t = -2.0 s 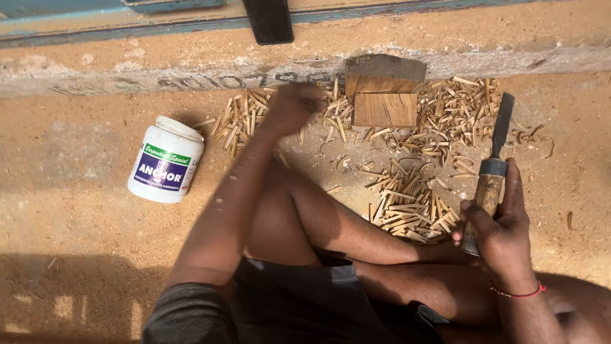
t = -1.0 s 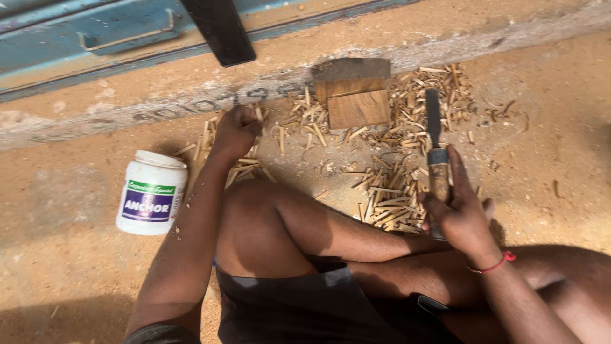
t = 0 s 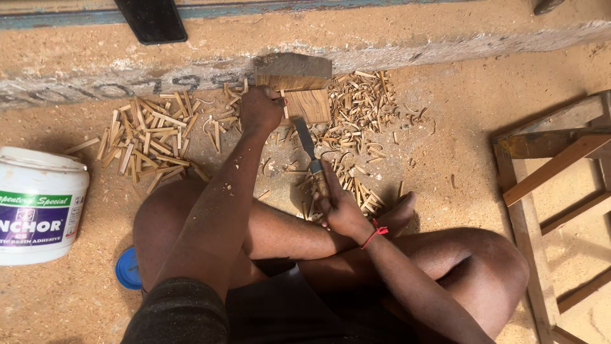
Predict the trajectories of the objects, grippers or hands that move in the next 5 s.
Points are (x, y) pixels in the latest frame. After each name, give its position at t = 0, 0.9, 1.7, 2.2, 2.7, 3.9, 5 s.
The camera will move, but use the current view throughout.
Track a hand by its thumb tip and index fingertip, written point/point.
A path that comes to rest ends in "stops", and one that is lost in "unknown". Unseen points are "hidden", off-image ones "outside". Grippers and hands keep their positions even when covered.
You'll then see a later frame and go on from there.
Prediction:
wooden-handled chisel: (315, 166) (294, 148) (309, 156) (300, 148) (317, 143) stops
left hand: (287, 98)/(279, 99) (284, 175)/(295, 135) (303, 171)/(311, 133) (292, 177)/(301, 124) (306, 166)/(320, 123) (307, 168)/(313, 127) (283, 119)/(279, 110)
right hand: (317, 198)/(324, 158) (298, 190)/(310, 148) (311, 190)/(323, 150) (298, 182)/(314, 142) (307, 174)/(325, 135) (317, 182)/(326, 139) (314, 175)/(330, 133)

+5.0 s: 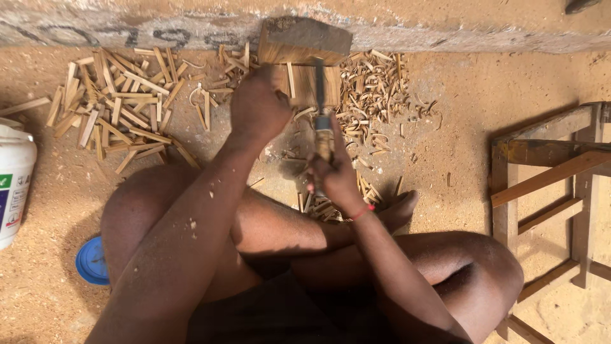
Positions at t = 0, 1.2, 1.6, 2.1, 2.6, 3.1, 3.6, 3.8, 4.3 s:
wooden-handled chisel: (323, 123) (300, 147) (296, 137) (290, 113) (361, 127) (346, 130) (321, 143) (315, 145) (292, 143)
small pale wooden peg: (291, 80) (291, 80) (291, 80) (289, 77) (286, 73) (289, 83) (280, 72) (282, 71) (282, 76)
left hand: (284, 95)/(280, 83) (287, 151)/(301, 124) (288, 175)/(303, 122) (286, 136)/(301, 89) (292, 83)/(283, 65) (270, 83)/(274, 72) (283, 83)/(263, 77) (289, 80)/(266, 81) (283, 150)/(297, 118)
right hand: (314, 162)/(335, 117) (296, 188)/(316, 145) (290, 177)/(312, 136) (282, 152)/(305, 106) (342, 159)/(374, 116) (333, 162)/(363, 117) (315, 177)/(336, 131) (308, 179)/(328, 135) (290, 180)/(307, 139)

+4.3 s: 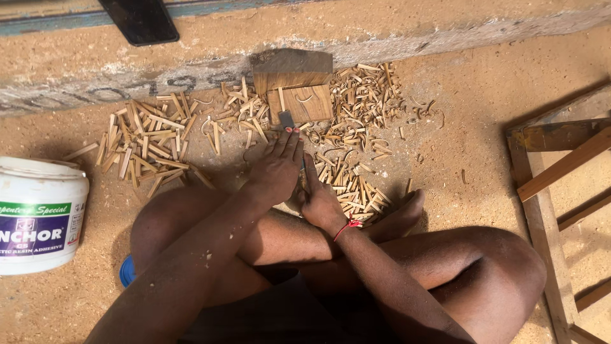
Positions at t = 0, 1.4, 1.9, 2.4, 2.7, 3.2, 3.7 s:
wooden-handled chisel: (298, 159) (297, 135) (382, 141) (401, 145) (401, 152) (395, 155) (394, 156)
small pale wooden peg: (282, 100) hidden (300, 86) (327, 132) (350, 174) (349, 180) (339, 178)
left hand: (291, 166)/(299, 135) (287, 131)/(290, 106) (287, 103)/(295, 89) (312, 138)/(318, 128) (339, 177)/(353, 165) (344, 182)/(351, 172) (315, 158)/(319, 151)
right hand: (300, 193)/(312, 153) (293, 164)/(310, 123) (370, 180)/(395, 132) (371, 180)/(395, 150) (369, 183)/(386, 162) (363, 191)/(380, 163) (365, 190)/(377, 164)

